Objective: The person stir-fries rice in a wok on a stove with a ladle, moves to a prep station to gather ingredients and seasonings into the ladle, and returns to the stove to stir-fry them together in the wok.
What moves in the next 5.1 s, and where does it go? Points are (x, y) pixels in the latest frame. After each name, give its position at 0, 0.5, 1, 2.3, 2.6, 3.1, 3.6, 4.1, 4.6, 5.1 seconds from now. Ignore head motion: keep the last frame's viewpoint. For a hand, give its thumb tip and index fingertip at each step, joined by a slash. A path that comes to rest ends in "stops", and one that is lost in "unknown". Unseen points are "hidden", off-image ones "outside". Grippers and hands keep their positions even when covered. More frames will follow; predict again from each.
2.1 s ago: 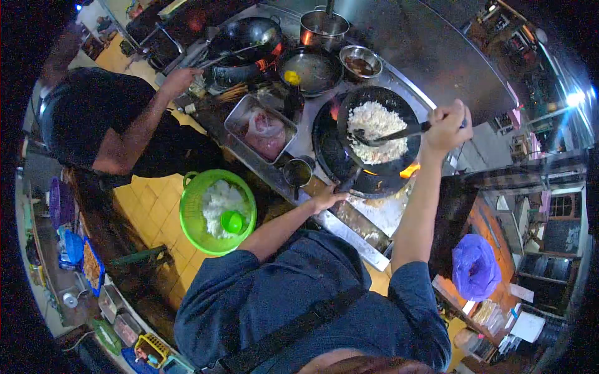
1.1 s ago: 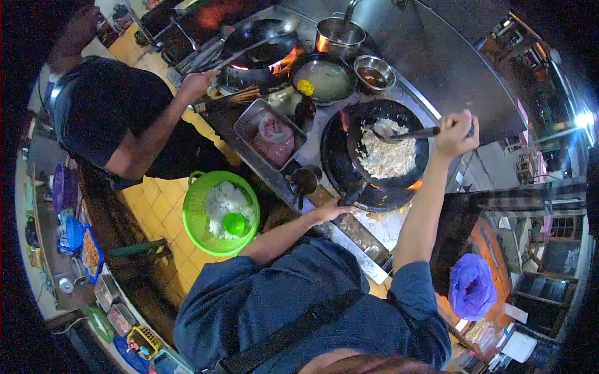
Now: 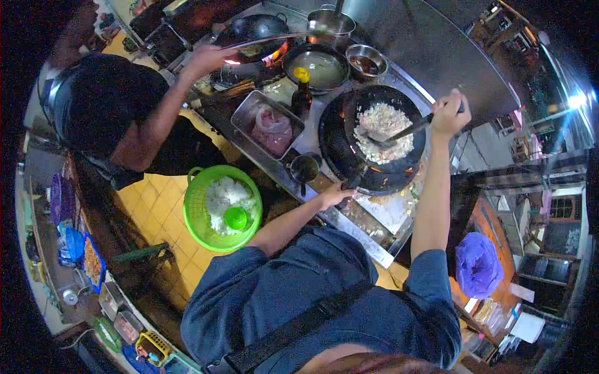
black wok: (384, 129) (386, 129) (388, 126) (398, 160) (393, 143) (395, 138) (399, 204) hidden hidden hidden
long metal ladle: (410, 129) (408, 114) (402, 131) (402, 188) (411, 178) (384, 191) (398, 308) outside outside outside
left hand: (355, 193)/(355, 193) (355, 191)/(354, 188) (357, 190)/(356, 190) (352, 226)/(347, 232) (359, 189)/(357, 188) (358, 188)/(353, 187) (367, 320)/(361, 318) outside outside outside
right hand: (455, 88)/(449, 97) (442, 75)/(437, 85) (446, 111)/(433, 114) (407, 259)/(416, 232) (390, 235)/(407, 218) (376, 228)/(372, 230) (359, 339)/(373, 333) outside outside outside

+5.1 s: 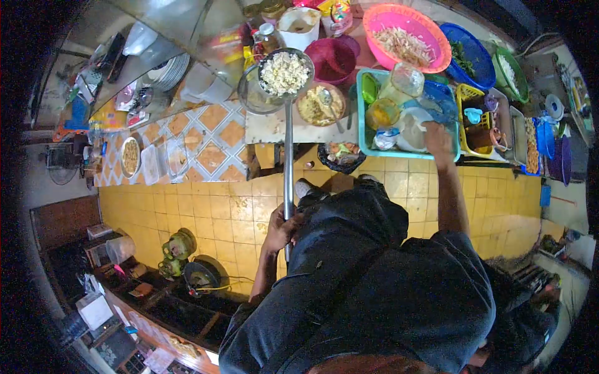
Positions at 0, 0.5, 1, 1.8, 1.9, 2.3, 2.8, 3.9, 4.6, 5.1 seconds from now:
long metal ladle: (288, 145) (352, 155) (377, 174) (390, 193) (388, 190) (396, 191) (390, 194) (394, 190) stops
small seasoning spoon: hidden hidden (417, 124) (415, 136) (416, 139) (416, 123) (414, 136) (420, 128) (418, 134) (425, 133)
left hand: (299, 214)/(296, 212) (382, 216)/(377, 217) (408, 232)/(402, 234) (411, 250)/(401, 239) (407, 249)/(397, 239) (408, 252)/(400, 240) (405, 251)/(398, 240) (409, 248)/(400, 236) (413, 249)/(405, 239) (411, 252)/(404, 239)
right hand: (427, 127)/(427, 123) (444, 102)/(445, 101) (436, 128)/(434, 128) (429, 138)/(423, 137) (429, 139)/(424, 137) (436, 127)/(428, 123) (428, 140)/(426, 137) (440, 130)/(434, 128) (433, 136)/(429, 135) (442, 134)/(435, 132)

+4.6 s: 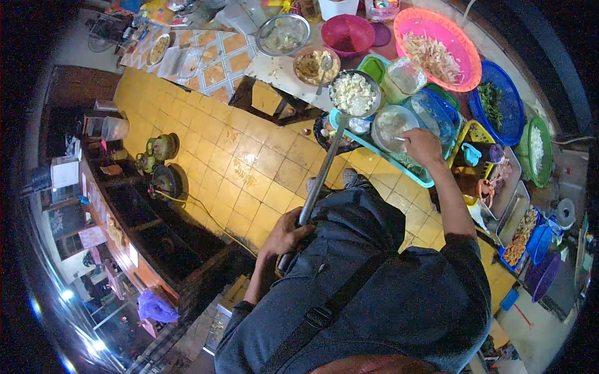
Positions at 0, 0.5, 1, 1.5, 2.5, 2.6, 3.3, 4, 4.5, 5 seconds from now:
long metal ladle: (331, 154) (331, 155) (342, 148) (385, 160) (373, 186) (377, 190) (417, 195) (458, 168) (462, 181) (455, 192)
sauce bottle with orange cap: (481, 187) (481, 187) (481, 187) (479, 186) (478, 167) (481, 172) (496, 189) (478, 184) stops
sauce bottle with purple cap: (495, 153) (495, 153) (495, 153) (495, 153) (495, 153) (495, 153) (495, 153) (495, 153) (513, 142) (517, 147)
left hand: (313, 227)/(314, 215) (309, 229)/(312, 215) (316, 234)/(317, 222) (340, 224)/(343, 211) (319, 233)/(330, 218) (320, 234)/(329, 219) (362, 235)/(370, 221) (437, 233)/(435, 220) (435, 249)/(435, 233) (425, 251)/(424, 239)
right hand: (408, 139)/(406, 138) (414, 135)/(409, 132) (416, 142)/(415, 132) (467, 174)/(490, 194) (478, 176)/(472, 143) (483, 180)/(477, 148) (494, 190)/(499, 170) (493, 192)/(501, 176) (508, 150)/(521, 131) (507, 138)/(504, 124)

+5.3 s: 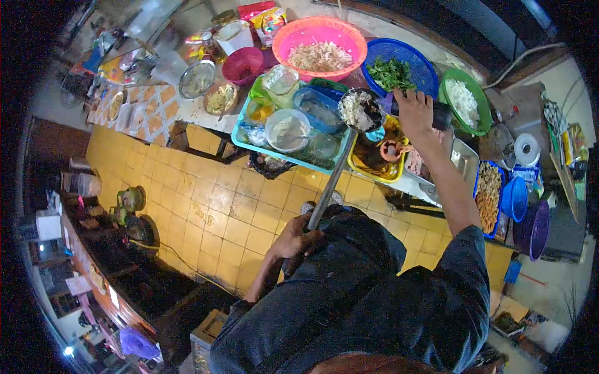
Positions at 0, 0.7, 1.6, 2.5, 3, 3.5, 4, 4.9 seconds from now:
long metal ladle: (339, 164) (367, 146) (454, 139) (466, 151) (470, 156) (467, 159) (468, 155) (468, 153)
sauce bottle with purple cap: (419, 110) (397, 124) stops
metal paste spoon: hidden hidden (486, 142) (510, 153) (518, 149) (508, 151) (505, 147) (509, 152)
left hand: (322, 232)/(322, 221) (339, 214)/(335, 210) (450, 197)/(445, 194) (455, 198)/(450, 193) (457, 202)/(452, 198) (451, 204)/(446, 199) (455, 201)/(451, 197) (457, 200)/(452, 197)
right hand: (406, 103)/(398, 86) (422, 133)/(433, 118) (487, 135)/(491, 133) (519, 156)/(516, 155) (528, 160)/(525, 156) (522, 155)/(519, 153) (513, 146)/(510, 145) (519, 158)/(516, 156)

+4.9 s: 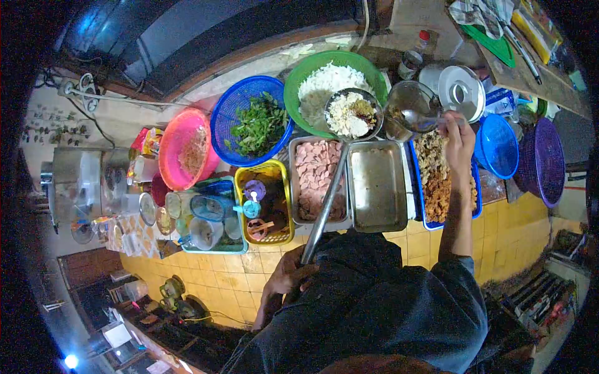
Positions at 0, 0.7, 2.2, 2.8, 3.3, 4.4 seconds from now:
long metal ladle: (333, 182) (334, 185) (265, 240) (208, 365) outside outside
left hand: (315, 266)/(314, 260) (315, 267)/(317, 258) (273, 300)/(275, 294) (220, 360)/(221, 354) outside outside
right hand: (448, 116)/(444, 114) (450, 114)/(444, 111) (429, 109)/(433, 96) (237, 361)/(238, 358) outside outside

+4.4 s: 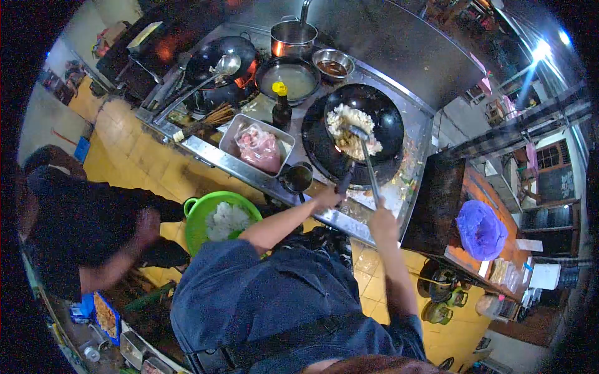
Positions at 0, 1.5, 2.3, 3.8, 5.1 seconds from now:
black wok: (363, 122) (362, 124) (363, 137) (364, 126) (364, 125)
long metal ladle: (370, 170) (399, 166) (388, 183) (376, 161) (386, 162)
left hand: (346, 197)/(341, 199) (351, 187)/(348, 187) (365, 189)/(364, 195) (363, 184)/(361, 189) (356, 186)/(354, 187)
right hand: (377, 212)/(382, 200) (407, 193)/(409, 190) (415, 224)/(414, 207) (380, 187)/(383, 182) (398, 198)/(400, 186)

